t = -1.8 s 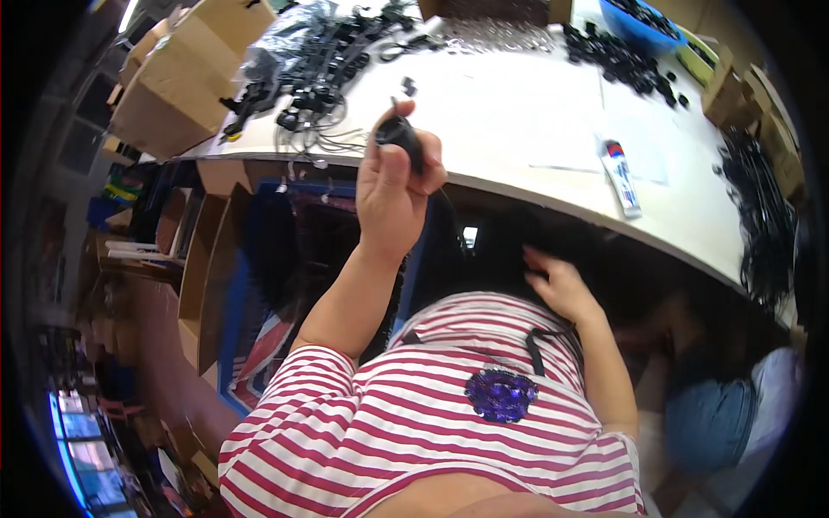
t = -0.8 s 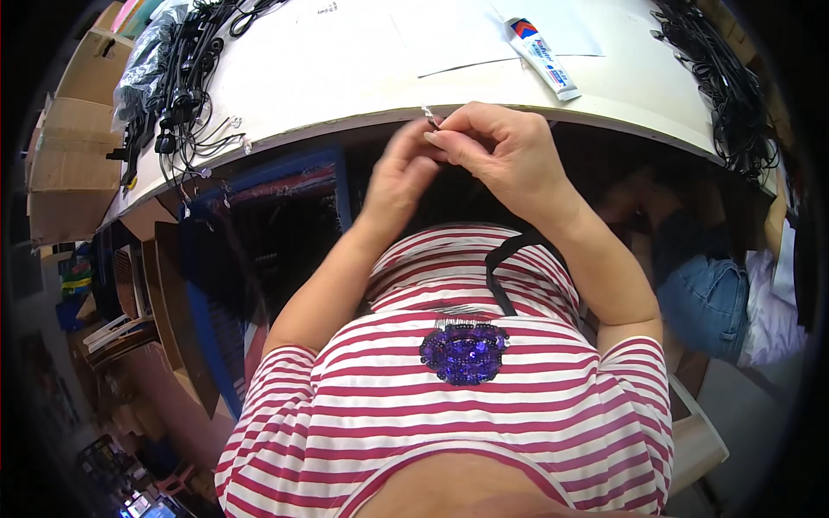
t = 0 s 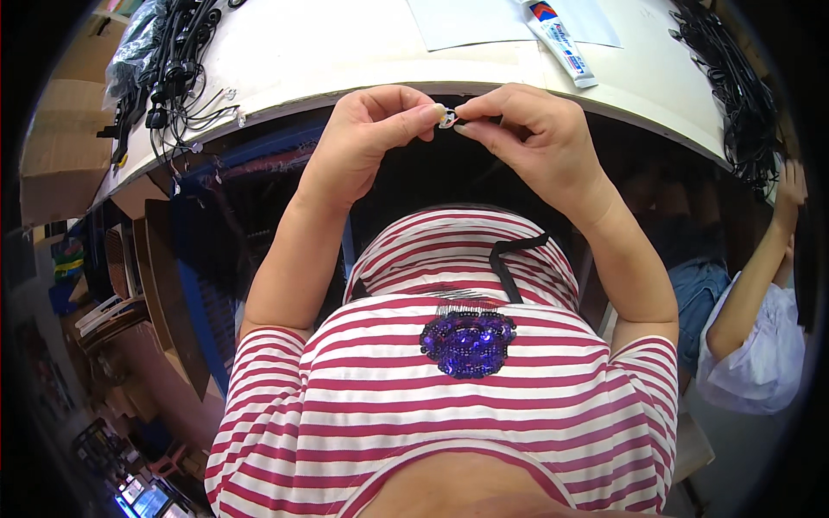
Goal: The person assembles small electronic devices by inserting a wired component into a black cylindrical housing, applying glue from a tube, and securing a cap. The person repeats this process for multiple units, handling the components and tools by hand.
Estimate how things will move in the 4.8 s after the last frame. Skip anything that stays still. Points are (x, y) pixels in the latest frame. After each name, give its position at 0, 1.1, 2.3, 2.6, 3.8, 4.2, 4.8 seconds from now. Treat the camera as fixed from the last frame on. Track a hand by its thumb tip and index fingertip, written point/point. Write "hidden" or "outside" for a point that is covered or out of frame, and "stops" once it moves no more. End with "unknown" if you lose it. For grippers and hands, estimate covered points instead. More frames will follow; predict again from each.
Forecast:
black lamp housing with gooseneck cable: (512, 132) (533, 144) (421, 114) (396, 124) (470, 132) (480, 142) (470, 139)
white glue tube: (560, 41) (560, 41) (560, 41) (555, 61) (523, 162) (528, 169) (518, 166)
left hand: (434, 114)/(437, 116) (452, 110)/(455, 115) (416, 126)/(435, 114) (435, 144)/(423, 125) (520, 152)/(516, 136) (531, 156)/(523, 149) (520, 157)/(510, 150)
right hand: (473, 129)/(471, 113) (491, 128)/(485, 109) (464, 185)/(451, 182) (522, 38)/(529, 21) (514, 140)/(531, 148) (521, 148)/(534, 159) (510, 148)/(525, 158)

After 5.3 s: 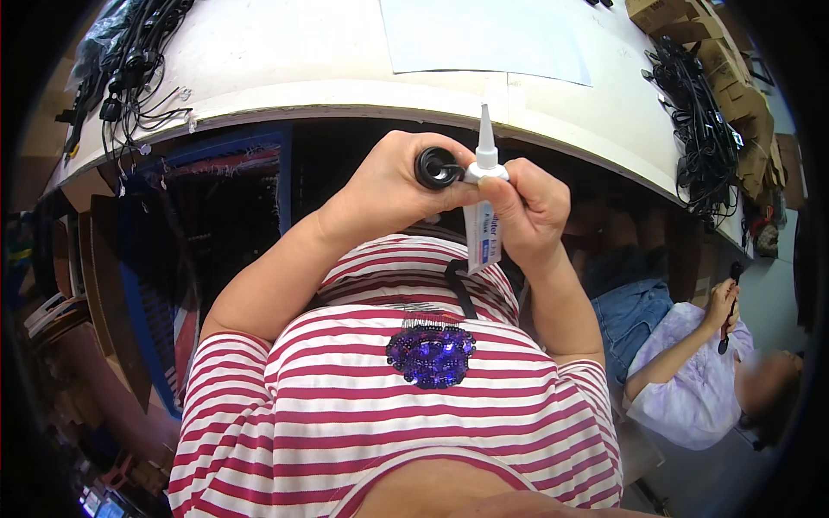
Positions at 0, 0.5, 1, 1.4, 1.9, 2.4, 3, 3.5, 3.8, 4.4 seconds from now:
black lamp housing with gooseneck cable: (437, 168) (424, 159) (421, 165) (411, 139) (398, 122) (442, 105) (423, 125) (375, 96) (336, 83) (288, 88)
white glue tube: (484, 205) (561, 227) (514, 239) (556, 219) (503, 77) (488, 69) stops
left hand: (482, 203)/(473, 180) (436, 181)/(461, 161) (439, 186)/(461, 169) (441, 173)/(458, 143) (423, 154)/(436, 108) (455, 135)/(467, 77) (442, 141)/(453, 77) (397, 140)/(419, 69) (345, 112)/(363, 42) (281, 110)/(320, 61)
right hand: (481, 182)/(494, 193) (530, 168)/(548, 223) (491, 176)/(471, 213) (518, 150)/(504, 187) (498, 32)/(512, 49) (397, 199)/(395, 194) (385, 208)/(393, 205) (407, 227)/(405, 222) (556, 11)/(558, 2) outside

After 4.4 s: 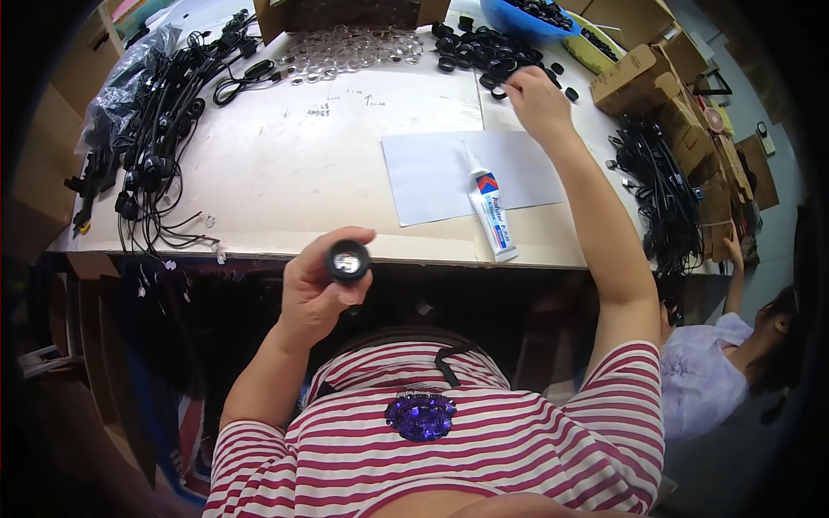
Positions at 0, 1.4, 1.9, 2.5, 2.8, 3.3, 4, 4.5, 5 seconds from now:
black lamp housing with gooseneck cable: (347, 262) (411, 277) (396, 278) (408, 277) (430, 270) (456, 282) (451, 289) (466, 301) (472, 307)
small clear lens: hidden (418, 282) (400, 273) (411, 272) (440, 265) hidden hidden hidden hidden
black ribbed ring cap: hidden hidden (532, 96) (527, 161) (520, 186) (469, 286) (474, 304) (486, 309) (490, 314)
left hand: (355, 294)/(363, 225) (419, 300)/(423, 277) (402, 302)/(410, 271) (414, 301)/(423, 271) (423, 292)/(440, 270) (448, 307)/(459, 289) (449, 312)/(461, 277) (462, 322)/(473, 297) (469, 324)/(480, 303)
right hand: (505, 86)/(505, 85) (427, 293)/(413, 263) (530, 101)/(536, 94) (531, 154)/(537, 143) (519, 213)/(512, 185) (477, 308)/(463, 275) (481, 324)/(463, 295) (491, 328)/(483, 292) (497, 332)/(490, 296)

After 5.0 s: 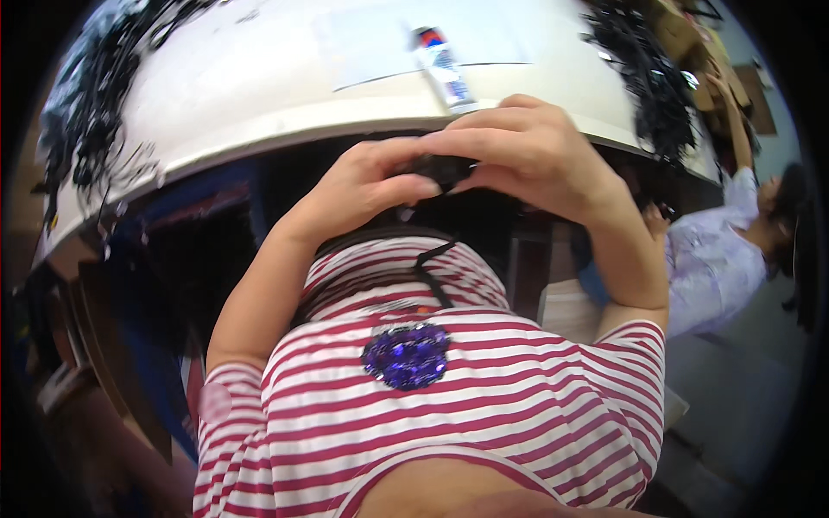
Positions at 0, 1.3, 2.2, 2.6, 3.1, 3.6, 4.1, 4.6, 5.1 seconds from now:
black lamp housing with gooseneck cable: (433, 170) (449, 163) (447, 159) (445, 162) (445, 162) (448, 165) (450, 165) (445, 156) (440, 143)
black ribbed ring cap: (453, 170) (472, 157) (467, 152) (468, 154) (467, 155) (469, 157) (473, 159) (466, 149) (462, 135)
left hand: (432, 190)/(444, 166) (455, 183)/(459, 170) (445, 184)/(451, 169) (452, 182)/(452, 171) (453, 181)/(454, 168) (448, 191)/(454, 167) (454, 188)/(453, 166) (452, 184)/(448, 162) (448, 167)/(441, 145)
right hand: (466, 191)/(445, 139) (480, 189)/(465, 134) (460, 183)/(465, 131) (463, 185)/(466, 134) (467, 186)/(455, 132) (468, 188)/(465, 140) (464, 188)/(477, 146) (457, 176)/(474, 141) (458, 156)/(468, 134)

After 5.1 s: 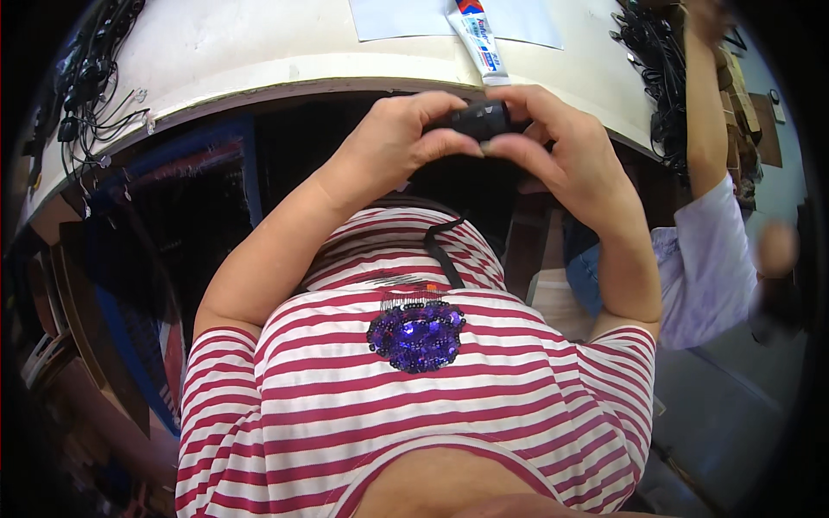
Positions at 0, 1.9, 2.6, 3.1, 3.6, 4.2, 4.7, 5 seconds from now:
black lamp housing with gooseneck cable: hidden hidden hidden hidden hidden hidden outside (475, 207)
left hand: (478, 149)/(471, 124) (362, 17)/outside (397, 21)/(405, 8) unknown

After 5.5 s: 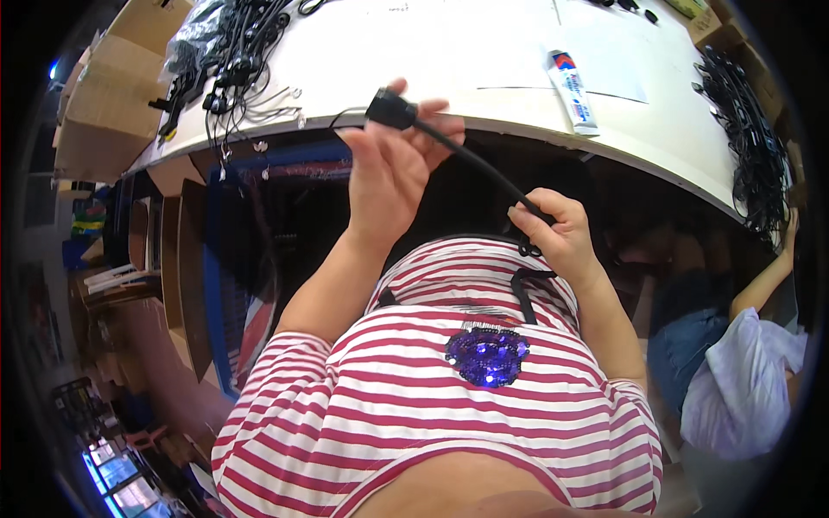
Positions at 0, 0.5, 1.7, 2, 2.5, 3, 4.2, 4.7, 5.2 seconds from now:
black lamp housing with gooseneck cable: (390, 110) (380, 103) (527, 182) (512, 188) (544, 197) (541, 213) (554, 197) (559, 187) (555, 186)
left hand: (350, 122)/(420, 93) (336, 95)/(361, 48) (544, 202)/(551, 162) (528, 210)/(534, 168) (484, 170)/(486, 175) (492, 183)/(484, 180) (504, 159)/(507, 170) (508, 184)/(505, 184) (505, 174)/(495, 174)
right hand: (514, 214)/(517, 217) (510, 211)/(506, 199) (534, 170)/(537, 160) (513, 168)/(509, 158) (510, 195)/(509, 182) (515, 185)/(512, 194) (525, 184)/(523, 168) (527, 182)/(523, 169) (521, 181)/(517, 165)

